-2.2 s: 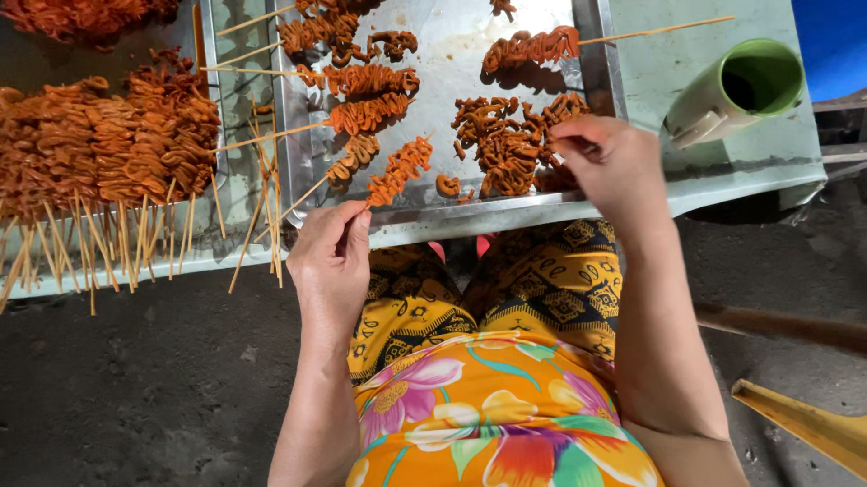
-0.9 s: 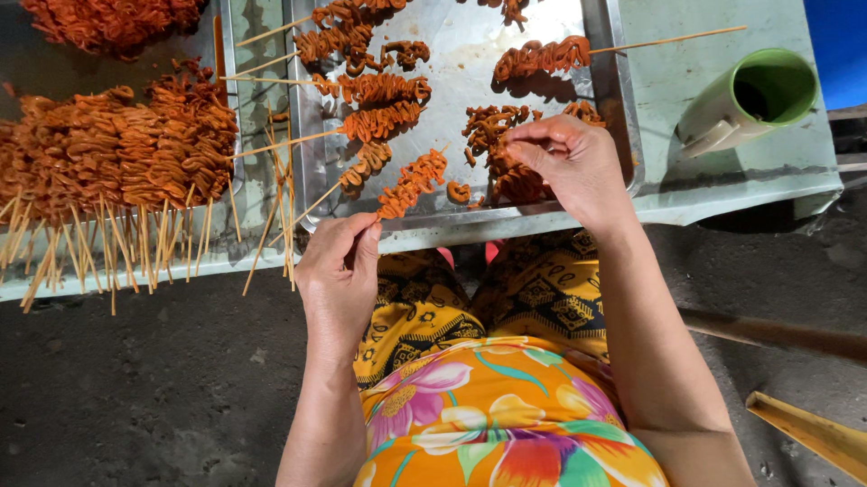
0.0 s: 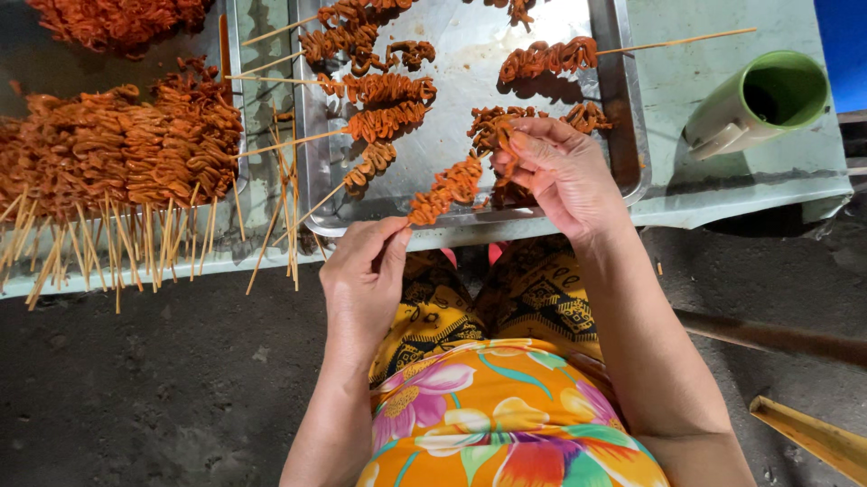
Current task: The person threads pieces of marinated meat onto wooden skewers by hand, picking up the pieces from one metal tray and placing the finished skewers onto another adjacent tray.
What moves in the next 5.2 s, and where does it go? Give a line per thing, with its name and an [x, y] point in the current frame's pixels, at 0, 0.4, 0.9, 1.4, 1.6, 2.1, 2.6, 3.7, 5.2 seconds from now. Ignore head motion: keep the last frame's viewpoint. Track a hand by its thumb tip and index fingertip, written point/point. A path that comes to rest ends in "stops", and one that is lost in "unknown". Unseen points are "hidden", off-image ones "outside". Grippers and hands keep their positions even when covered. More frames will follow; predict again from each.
skewer of orange marinated meat: [444, 191] [446, 188] [446, 187] [449, 190] [450, 190] [456, 188] [454, 183] [451, 180] [466, 141]
strip of marinated meat: [504, 141] [495, 148] [494, 144] [488, 147] [484, 150] [486, 156] [489, 149] [491, 147] hidden
left hand: [405, 229]/[400, 218] [409, 227]/[402, 216] [410, 227]/[405, 217] [409, 229]/[403, 219] [408, 230]/[405, 219] [415, 229]/[412, 218] [411, 229]/[405, 220] [402, 229]/[398, 215] [412, 185]/[413, 173]
right hand: [522, 138]/[516, 128] [510, 144]/[506, 130] [510, 141]/[509, 128] [506, 150]/[507, 135] [505, 153]/[504, 138] [499, 156]/[498, 140] [515, 141]/[495, 158] [512, 149]/[505, 143] [558, 106]/[541, 113]

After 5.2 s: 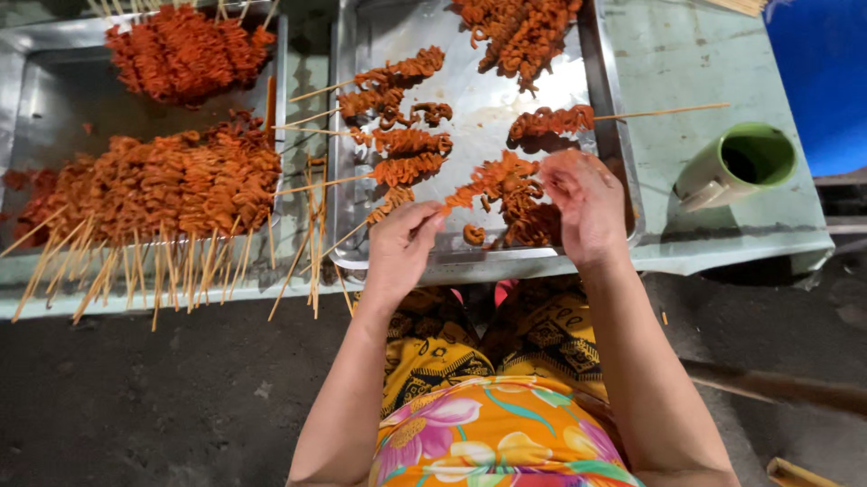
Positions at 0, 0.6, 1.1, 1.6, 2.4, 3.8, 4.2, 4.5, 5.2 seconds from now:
skewer of orange marinated meat: [488, 181] [480, 182] [490, 189] [427, 177] [270, 158] [255, 182] stops
skewer of pale orange meat: [392, 202] [392, 202] [392, 202] [392, 202] [392, 202] [393, 204] [470, 176] [496, 182] [504, 192]
left hand: [437, 218]/[438, 207] [445, 218]/[446, 208] [450, 222]/[448, 216] [379, 224]/[375, 215] [252, 236]/[251, 225] [339, 234]/[341, 235] [397, 218]/[396, 208] [433, 218]/[433, 209] [451, 233]/[451, 218]
right hand: [572, 156]/[556, 161] [532, 176]/[515, 176] [535, 189]/[528, 189] [526, 191]/[509, 171] [524, 191]/[516, 180] [520, 190]/[517, 170] [479, 223]/[474, 206] [516, 182]/[506, 173] [497, 205]/[490, 176]

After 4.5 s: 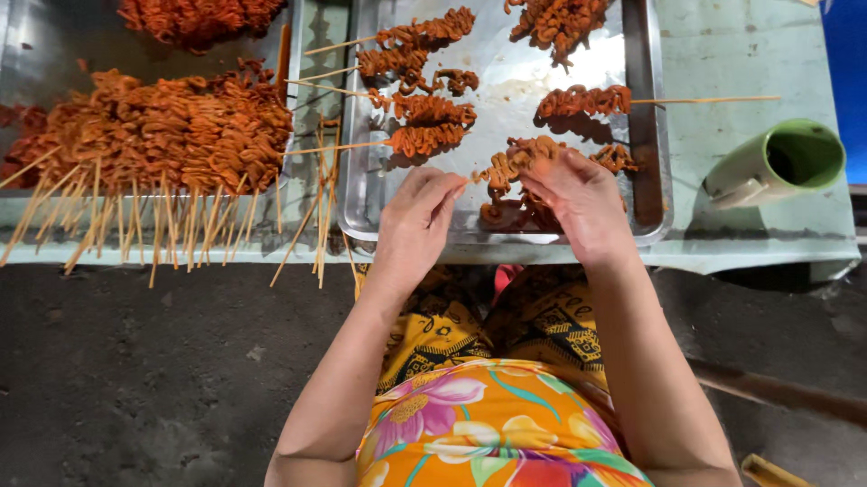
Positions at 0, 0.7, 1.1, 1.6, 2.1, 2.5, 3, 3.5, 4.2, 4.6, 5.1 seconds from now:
skewer of pale orange meat: [518, 161] [526, 172] [526, 171] [531, 169] [528, 172] [533, 168] [529, 152] [520, 152] [532, 169] [525, 171] [518, 180]
left hand: [458, 189]/[459, 179] [476, 207]/[479, 191] [472, 205]/[471, 193] [475, 207]/[476, 195] [477, 207]/[477, 192] [479, 210]/[484, 195] [482, 197]/[481, 188] [474, 197]/[477, 181] [486, 211]/[498, 188] [480, 213]/[489, 189] [488, 207]/[491, 192]
right hand: [547, 160]/[536, 150] [525, 182]/[519, 151] [542, 172]/[537, 156] [538, 180]/[530, 159] [535, 172]/[533, 159] [523, 190]/[529, 158] [516, 200]/[508, 157] [491, 220]/[486, 194] [535, 171]/[526, 158] [582, 141]/[554, 131] [553, 160]/[534, 152]

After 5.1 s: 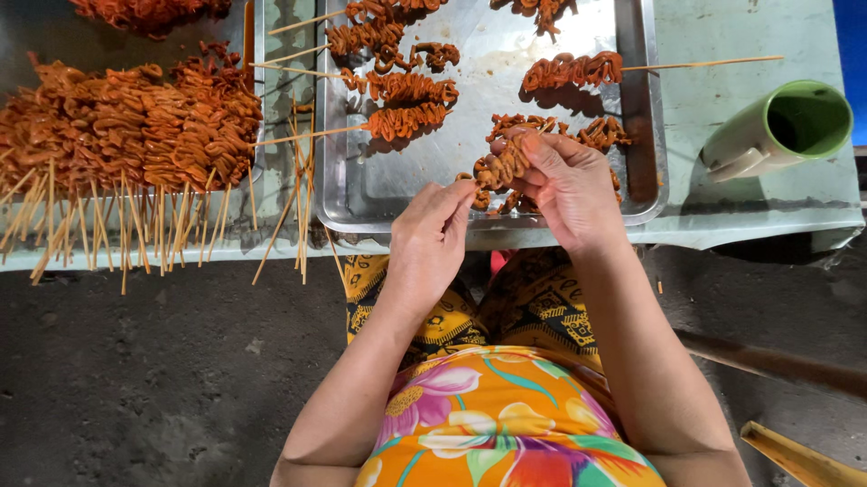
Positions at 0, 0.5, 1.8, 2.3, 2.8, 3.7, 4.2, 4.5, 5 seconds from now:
skewer of pale orange meat: [505, 162] [498, 145] [466, 115] [481, 130] [501, 142] [496, 156] [442, 119] [449, 122] [452, 133]
small curled piece of meat: [480, 199] [480, 199] [480, 199] [480, 199] [480, 199] [480, 199] [480, 199] [482, 206] [520, 163]
left hand: [469, 196]/[471, 180] [459, 196]/[462, 188] [448, 177]/[454, 167] [450, 173]/[449, 165] [459, 182]/[460, 173] [459, 186]/[461, 174] [425, 167]/[425, 156] [428, 168]/[430, 159] [426, 176]/[430, 167]
right hand: [537, 142]/[517, 134] [553, 130]/[520, 124] [473, 190]/[460, 182] [528, 144]/[503, 141] [513, 147]/[507, 138] [523, 142]/[506, 129] [510, 188]/[512, 182] [482, 215]/[495, 206] [531, 155]/[530, 145]

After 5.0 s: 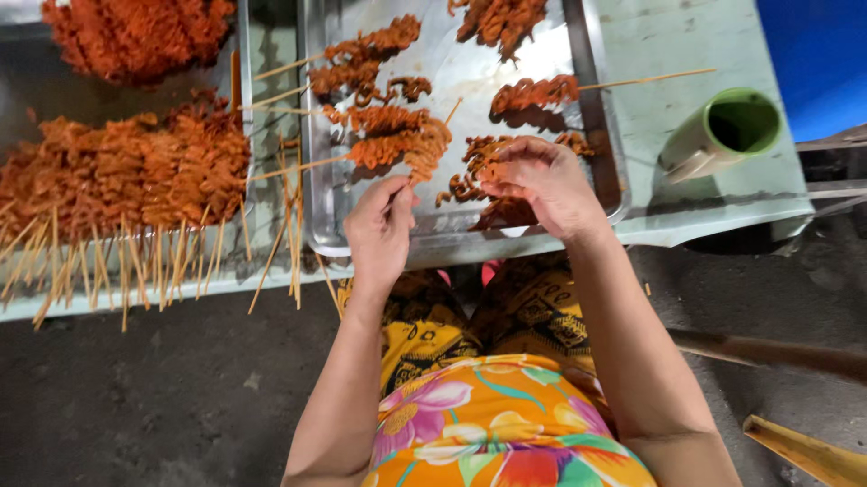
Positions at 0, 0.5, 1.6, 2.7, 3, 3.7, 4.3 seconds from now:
skewer of pale orange meat: [427, 149] [469, 171] [470, 166] stops
small curled piece of meat: [489, 172] [510, 139] [516, 130] [522, 123] [514, 129] [510, 137] [501, 147]
left hand: [405, 190]/[408, 181] [433, 201]/[436, 192] [437, 196]/[435, 185] [437, 196]/[438, 186] [437, 198]/[437, 187] [440, 203]/[441, 188] [440, 196]/[440, 185]
right hand: [501, 164]/[499, 155] [531, 139]/[526, 125] [534, 138]/[533, 128] [539, 134]/[539, 119] [533, 137]/[529, 125] [533, 135]/[526, 124] [516, 144]/[508, 137]

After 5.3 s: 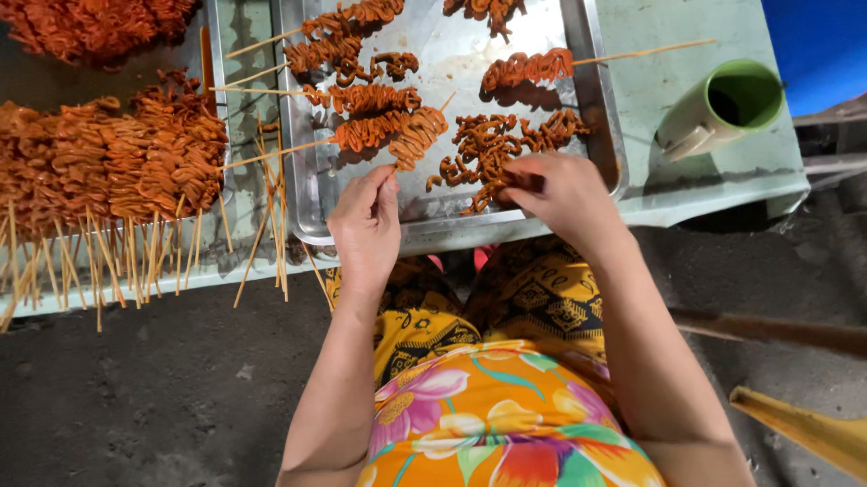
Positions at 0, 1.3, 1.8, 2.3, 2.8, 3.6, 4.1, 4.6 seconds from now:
reddish piece of marinated meat: hidden hidden hidden hidden hidden [503, 164] [476, 162] [504, 153]
right hand: [508, 189]/[510, 165] [498, 177]/[486, 152] [500, 145]/[494, 137] [505, 144]/[505, 124] [487, 179]/[480, 167] [513, 156]/[510, 146] [467, 167]/[471, 155] [524, 140]/[516, 132]

